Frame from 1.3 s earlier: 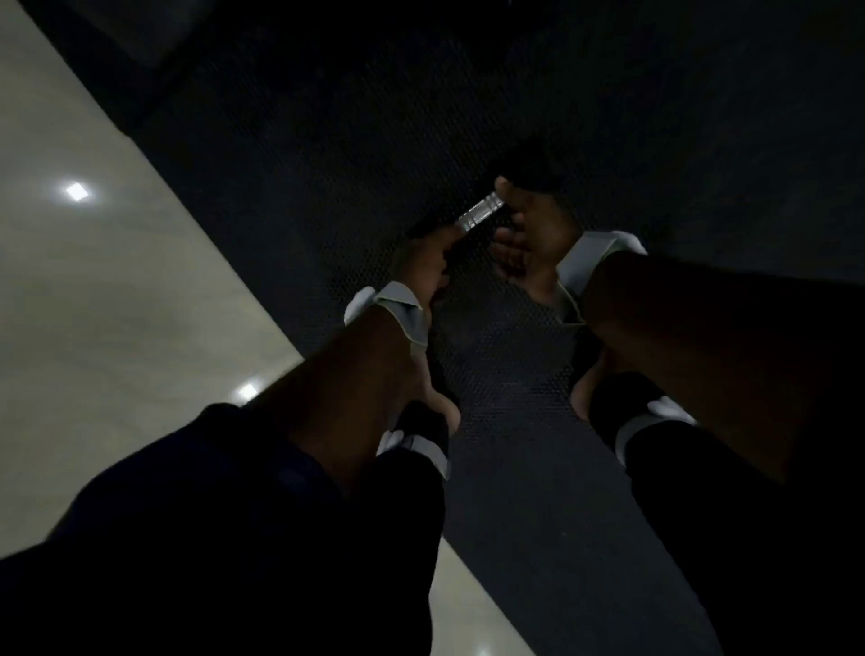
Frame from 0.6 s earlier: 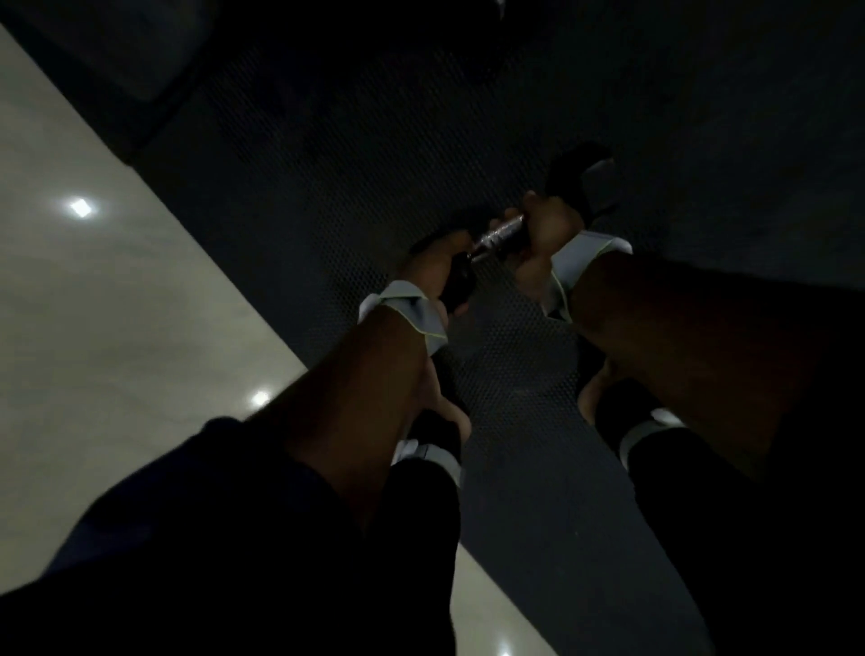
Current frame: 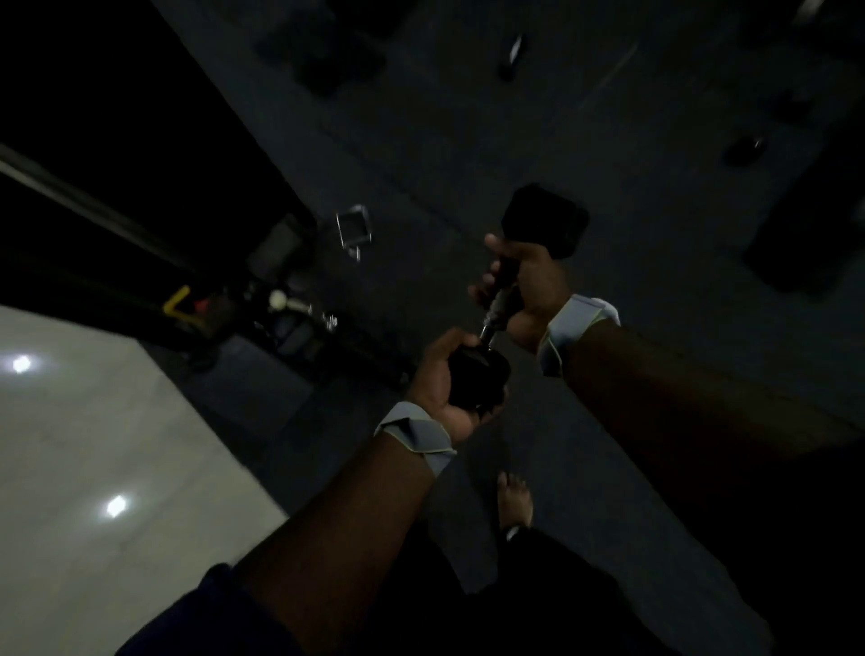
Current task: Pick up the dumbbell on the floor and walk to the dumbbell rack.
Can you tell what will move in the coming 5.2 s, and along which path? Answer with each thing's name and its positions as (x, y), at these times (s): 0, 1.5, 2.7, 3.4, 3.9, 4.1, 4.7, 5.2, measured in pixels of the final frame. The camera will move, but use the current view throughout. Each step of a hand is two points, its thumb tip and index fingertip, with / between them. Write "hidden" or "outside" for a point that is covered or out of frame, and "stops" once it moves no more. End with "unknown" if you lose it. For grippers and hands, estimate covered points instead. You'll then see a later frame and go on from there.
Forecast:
black hex dumbbell with chrome handle: (507, 300) outside outside outside outside outside outside outside
left hand: (485, 333)/(492, 341) outside outside outside outside outside outside outside
right hand: (492, 227)/(505, 244) outside outside outside outside outside outside outside

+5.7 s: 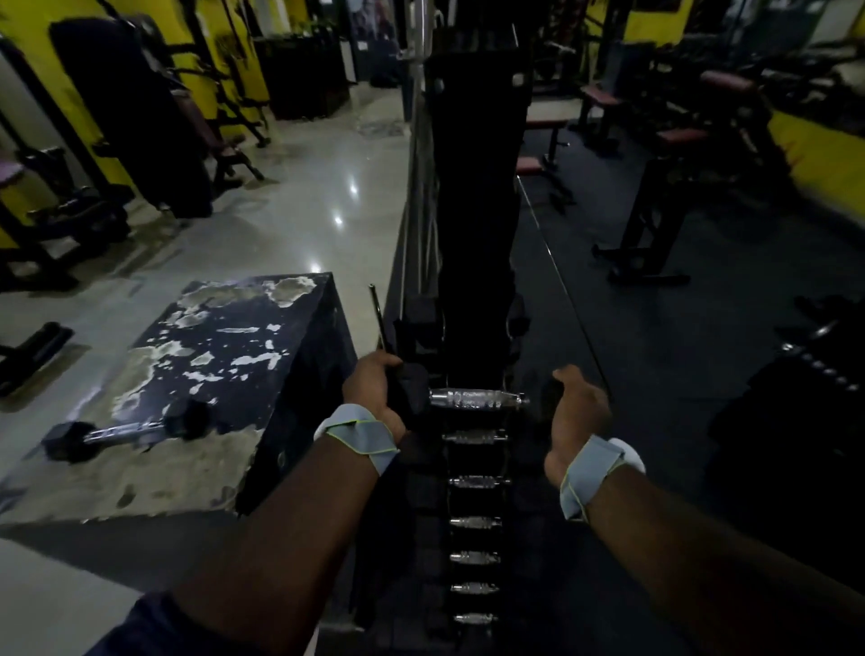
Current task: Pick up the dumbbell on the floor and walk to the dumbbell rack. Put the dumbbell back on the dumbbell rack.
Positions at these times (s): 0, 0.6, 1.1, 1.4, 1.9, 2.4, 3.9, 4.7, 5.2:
black hex dumbbell with chrome handle: (477, 399) (472, 385) (472, 386) (472, 385) (487, 378) hidden hidden hidden hidden
left hand: (407, 364)/(403, 369) (413, 357)/(411, 372) (422, 373)/(426, 376) (411, 365)/(416, 375) (467, 370)/(455, 367) outside unknown
right hand: (562, 370)/(559, 380) (532, 351)/(528, 360) (525, 355)/(517, 354) (525, 356)/(517, 354) (561, 355)/(564, 365) outside unknown

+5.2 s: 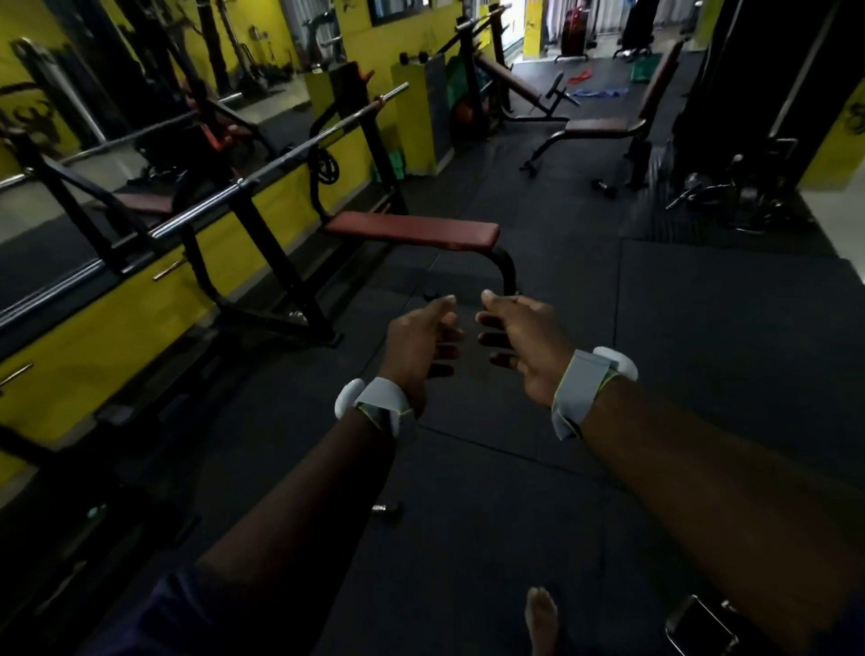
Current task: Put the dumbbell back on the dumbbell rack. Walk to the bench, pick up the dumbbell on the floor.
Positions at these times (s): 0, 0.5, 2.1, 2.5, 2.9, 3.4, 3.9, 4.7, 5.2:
black hex dumbbell with chrome handle: (435, 299) (435, 299) (435, 299) (435, 299) (430, 275) (424, 240) (416, 113) (414, 69) (403, 71)
left hand: (454, 298)/(461, 322) (430, 183)/(434, 199) (418, 240)/(418, 243) unknown
right hand: (484, 291)/(481, 306) (444, 182)/(443, 194) (423, 241)/(425, 241) unknown

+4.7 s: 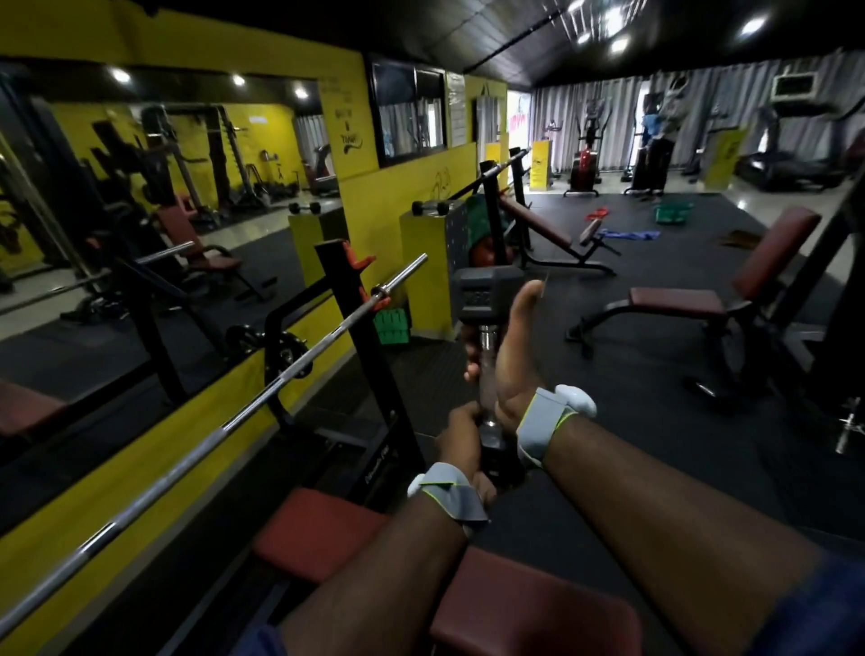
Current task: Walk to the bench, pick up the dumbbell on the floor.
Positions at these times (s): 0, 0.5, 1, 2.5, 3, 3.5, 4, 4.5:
black hex dumbbell with chrome handle: (488, 368) (460, 392) (396, 451) hidden hidden hidden hidden hidden
left hand: (495, 410)/(501, 420) (432, 431)/(452, 447) (372, 539)/(357, 535) unknown
right hand: (522, 285)/(459, 334) (414, 328)/(430, 344) (330, 399)/(350, 426) unknown

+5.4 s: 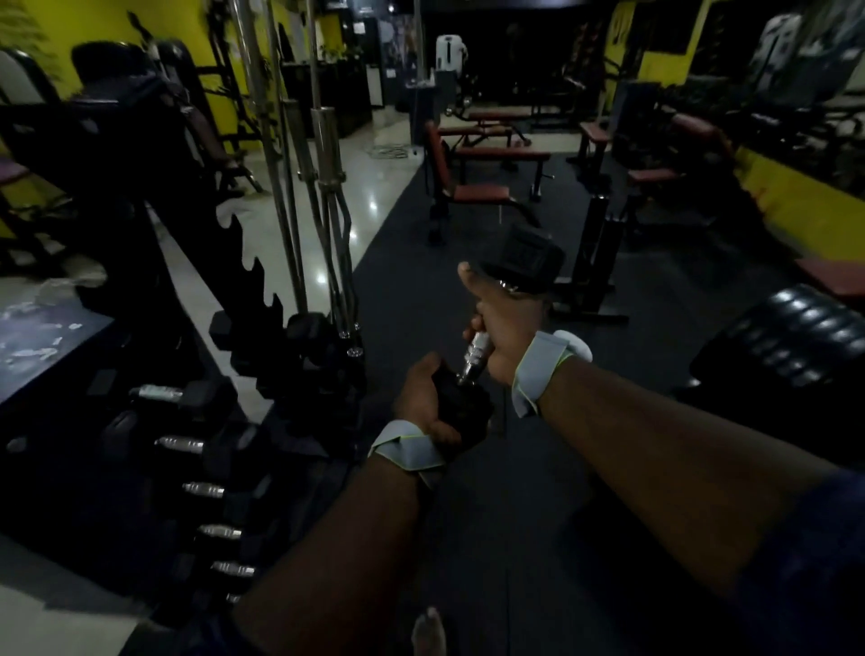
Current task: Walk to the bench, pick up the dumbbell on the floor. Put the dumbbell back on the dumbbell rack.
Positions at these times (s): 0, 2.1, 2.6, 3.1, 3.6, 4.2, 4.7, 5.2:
black hex dumbbell with chrome handle: (484, 341) (263, 251) (254, 278) (269, 249) (288, 233) hidden hidden hidden
right hand: (456, 260)/(473, 281) (201, 241)/(213, 270) (193, 279)/(201, 301) (215, 278)/(212, 288) (324, 287)/(333, 306) (464, 400)/(470, 414) unknown

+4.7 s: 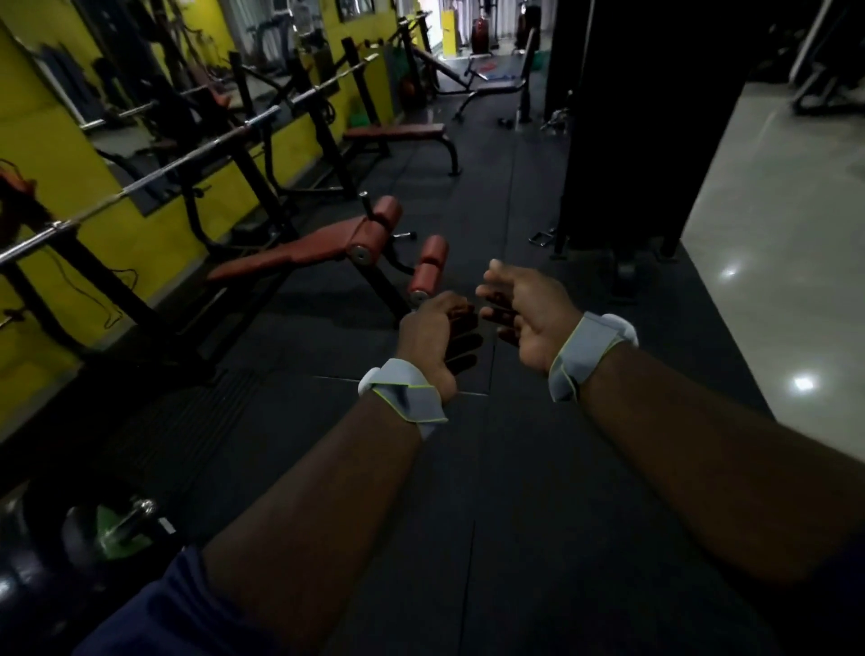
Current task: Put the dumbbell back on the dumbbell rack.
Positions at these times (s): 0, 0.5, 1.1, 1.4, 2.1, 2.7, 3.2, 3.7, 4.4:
left hand: (467, 302)/(478, 310) (455, 156)/(461, 161) (486, 85)/(489, 89) (468, 73)/(471, 78) (487, 48)/(489, 52) (480, 40)/(482, 43) (490, 33)/(491, 36) (471, 33)/(472, 39) (479, 25)/(479, 29)
right hand: (491, 264)/(480, 277) (476, 143)/(473, 152) (502, 72)/(499, 80) (475, 62)/(474, 67) (496, 44)/(495, 48) (486, 37)/(485, 40) (497, 28)/(497, 31) (477, 28)/(478, 31) (485, 25)/(485, 28)

